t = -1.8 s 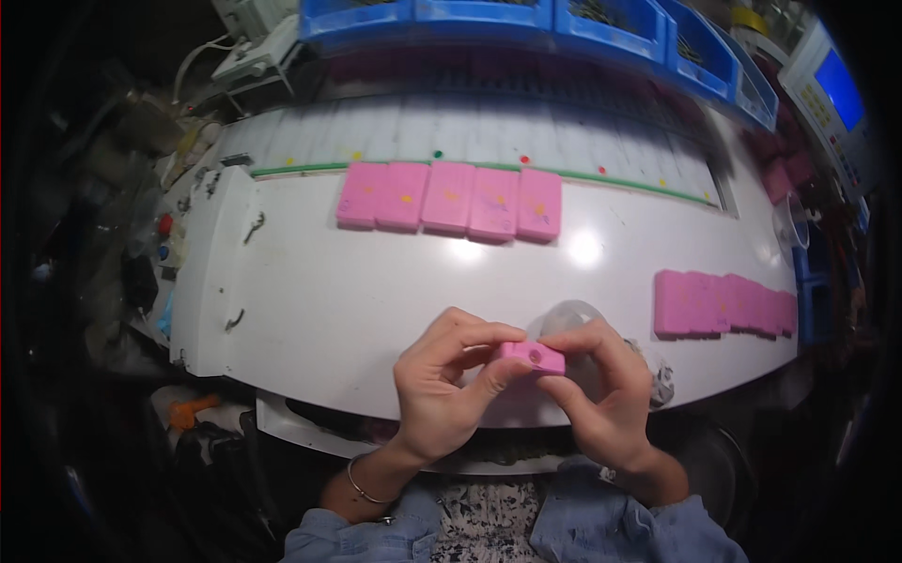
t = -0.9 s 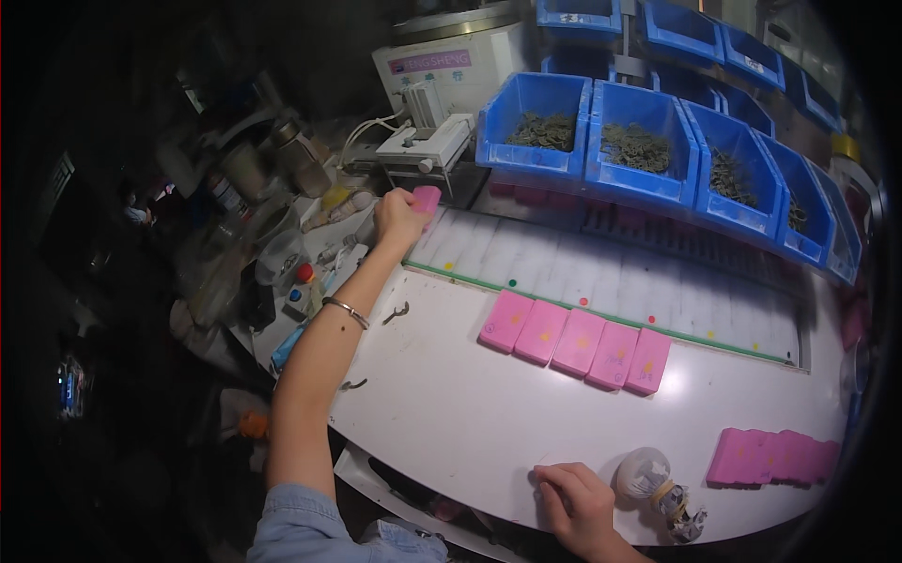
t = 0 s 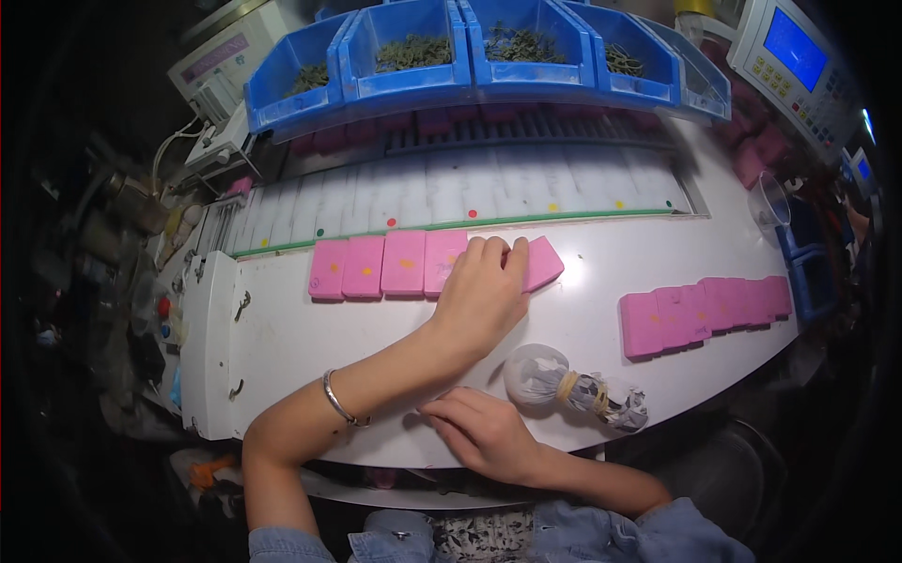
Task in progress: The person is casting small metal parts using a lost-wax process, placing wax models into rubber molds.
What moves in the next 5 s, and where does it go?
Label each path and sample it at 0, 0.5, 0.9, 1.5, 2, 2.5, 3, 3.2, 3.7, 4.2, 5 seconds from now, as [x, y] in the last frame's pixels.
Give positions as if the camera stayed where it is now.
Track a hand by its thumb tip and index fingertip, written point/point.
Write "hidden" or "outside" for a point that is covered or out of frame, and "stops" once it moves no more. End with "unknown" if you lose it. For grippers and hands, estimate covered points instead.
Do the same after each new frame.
pink rubber mold: [537, 263] [516, 344] [491, 415] [500, 408] [543, 346] [555, 312] stops
pink rubber mold: [445, 262] [445, 262] [445, 262] [445, 262] [470, 277] [464, 368] [497, 414] [510, 414] [495, 467] [473, 446] [457, 431]
left hand: [521, 299]/[521, 243] [504, 373]/[499, 324] [489, 406]/[507, 376] [473, 398]/[493, 372] [473, 307]/[466, 254] [462, 377]/[455, 331] [480, 412]/[517, 397] [477, 417]/[523, 400] [441, 394]/[492, 419] [395, 380]/[461, 398] [375, 368]/[436, 379]
right hand: [440, 424]/[430, 409] [511, 407]/[555, 335] [490, 449]/[522, 375] [506, 448]/[537, 369] [550, 391]/[556, 344] [527, 390]/[535, 321] [496, 451]/[514, 393] [496, 456]/[527, 403] [478, 521]/[475, 507] [492, 506]/[466, 481] [498, 501]/[492, 485]

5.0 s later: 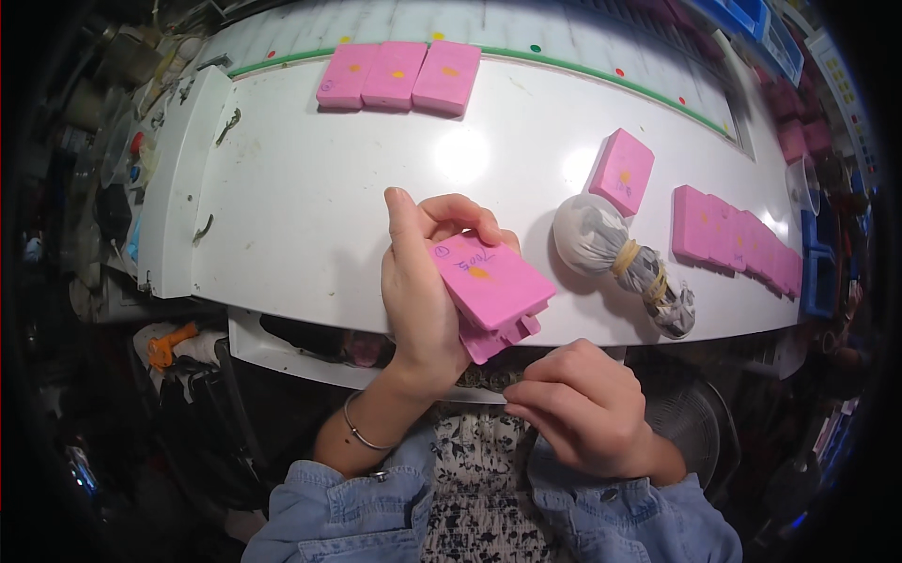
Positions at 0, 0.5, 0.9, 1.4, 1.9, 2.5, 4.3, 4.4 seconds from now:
pink rubber mold: [490, 293] [558, 346] [571, 340] [560, 351] [562, 344] [563, 353] [521, 301] [520, 300]
olive wax model: hidden hidden [566, 310] [558, 328] [562, 327] [568, 343] [543, 367] [543, 366]
left hand: [392, 191]/[473, 216] [552, 277]/[585, 299] [540, 254]/[585, 320] [536, 263]/[573, 348] [549, 262]/[580, 344] [555, 279]/[578, 345] [494, 348]/[486, 264] [487, 346]/[489, 261]
right hand: [521, 402]/[524, 377] [598, 280]/[607, 256] [605, 296]/[609, 276] [579, 320]/[591, 302] [584, 315]/[588, 311] [587, 316]/[588, 317] [522, 405]/[562, 376] [521, 404]/[561, 376]

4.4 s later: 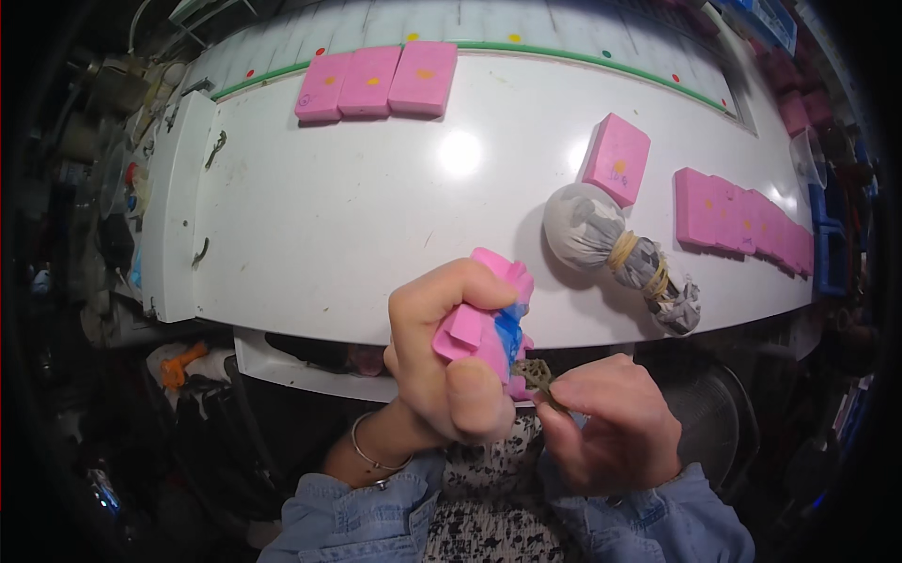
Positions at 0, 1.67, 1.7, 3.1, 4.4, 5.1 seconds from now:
pink rubber mold: [486, 321] [377, 349] [371, 352] [524, 327] [488, 403] outside
tied cloth powder bag: [613, 246] [613, 246] [613, 246] [569, 250] [564, 314] [620, 272]
olive wax model: [536, 376] outside outside hidden hidden hidden
left hand: [465, 364]/[474, 269] [389, 260]/[427, 229] [391, 258]/[430, 228] [462, 208]/[529, 201] [443, 236]/[483, 200] [528, 445]/[567, 271]
right hand: [516, 414]/[553, 386] outside outside [600, 335]/[582, 263] [605, 364]/[558, 312] [536, 390]/[554, 347]

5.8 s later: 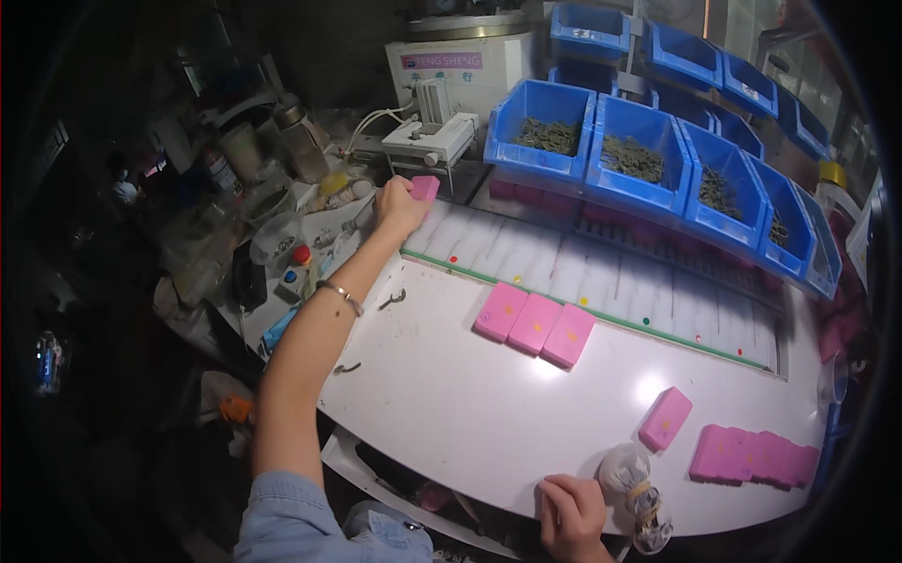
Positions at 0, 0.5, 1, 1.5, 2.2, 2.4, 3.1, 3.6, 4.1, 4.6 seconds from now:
pink rubber mold: [568, 335] [568, 335] [589, 412] [588, 471] [574, 477] [554, 484] [556, 510] [558, 512] [556, 515] [536, 535]
olive wax model: hidden hidden hidden hidden [568, 470] [553, 457] [566, 498] [567, 503] [578, 508] [598, 520]
left hand: [431, 190]/[410, 193] [541, 301]/[522, 263] [593, 419]/[584, 412] [578, 446]/[596, 474] [546, 441]/[587, 459] [529, 426]/[582, 449] [556, 460]/[569, 507] [564, 464]/[570, 511] [564, 459]/[582, 510] [556, 474]/[577, 508]
right hand: [546, 496]/[546, 485] [537, 494]/[539, 478] [570, 488]/[610, 449] [564, 493]/[613, 452] [538, 512]/[598, 493] [511, 553]/[520, 543] [595, 484]/[596, 478] [583, 496]/[588, 494] [596, 496]/[594, 495] [627, 513]/[625, 492]

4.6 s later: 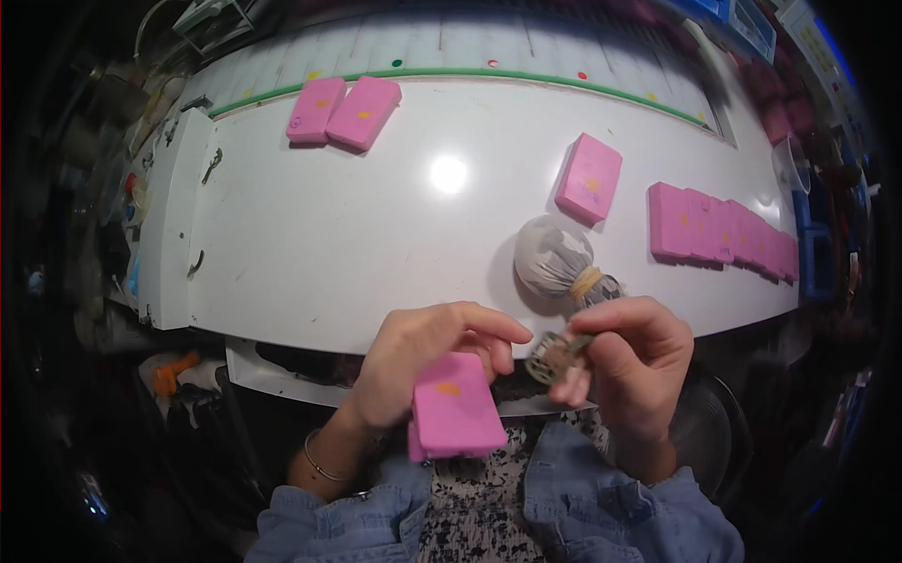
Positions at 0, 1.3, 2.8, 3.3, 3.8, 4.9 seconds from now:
pink rubber mold: [455, 405] [476, 394] [456, 305] [505, 318] [489, 283] [507, 279]
tied cloth powder bag: [568, 272] [568, 272] [562, 261] [542, 254] [536, 306] [582, 256]
olive wax model: [550, 359] [490, 345] hidden hidden hidden hidden
left hand: [456, 295]/[517, 339] [503, 370]/[507, 348] [404, 222]/[486, 251] [452, 213]/[526, 274] [427, 213]/[455, 169] [408, 244]/[496, 207]
right hand: [593, 338]/[576, 302] [523, 352]/[530, 332] [599, 337]/[588, 257] [581, 344]/[567, 278] [616, 365]/[603, 287] [517, 302]/[527, 232]

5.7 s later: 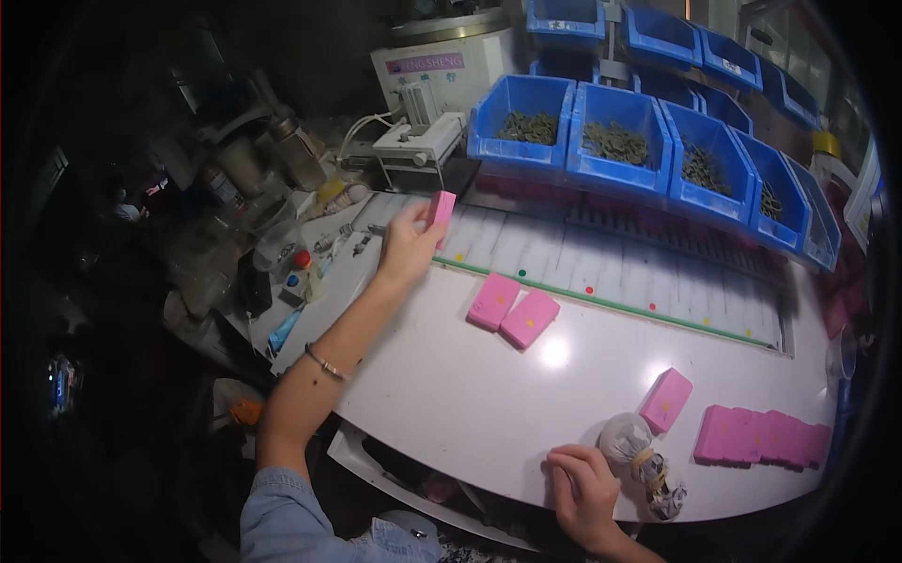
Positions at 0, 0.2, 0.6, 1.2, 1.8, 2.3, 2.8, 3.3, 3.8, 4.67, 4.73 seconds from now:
pink rubber mold: [441, 217] [419, 189] [392, 204] hidden hidden hidden hidden hidden hidden hidden hidden
pink rubber mold: [528, 318] [528, 318] [528, 318] [576, 429] [584, 458] [574, 479] [563, 490] [561, 481] [534, 499] [571, 516] [569, 515]
olive wax model: hidden hidden hidden hidden [576, 461] [575, 462] [568, 478] [574, 471] [602, 482] [576, 490] [576, 490]
left hand: [446, 217]/[442, 210] [425, 198]/[409, 192] [456, 219]/[441, 202] [585, 424]/[594, 416] [565, 428]/[601, 448] [569, 424]/[596, 460] [570, 439]/[575, 491] [573, 432]/[582, 476] [558, 440]/[581, 471] [584, 503]/[590, 490] [583, 503]/[590, 489]
right hand: [554, 475]/[554, 459] [556, 473]/[553, 464] [543, 475]/[542, 463] [554, 466]/[603, 400] [559, 485]/[611, 453] [596, 475]/[622, 443] [585, 475]/[592, 471] [590, 471]/[595, 473] [626, 486]/[628, 460] [598, 503]/[609, 496] [598, 501]/[606, 496]

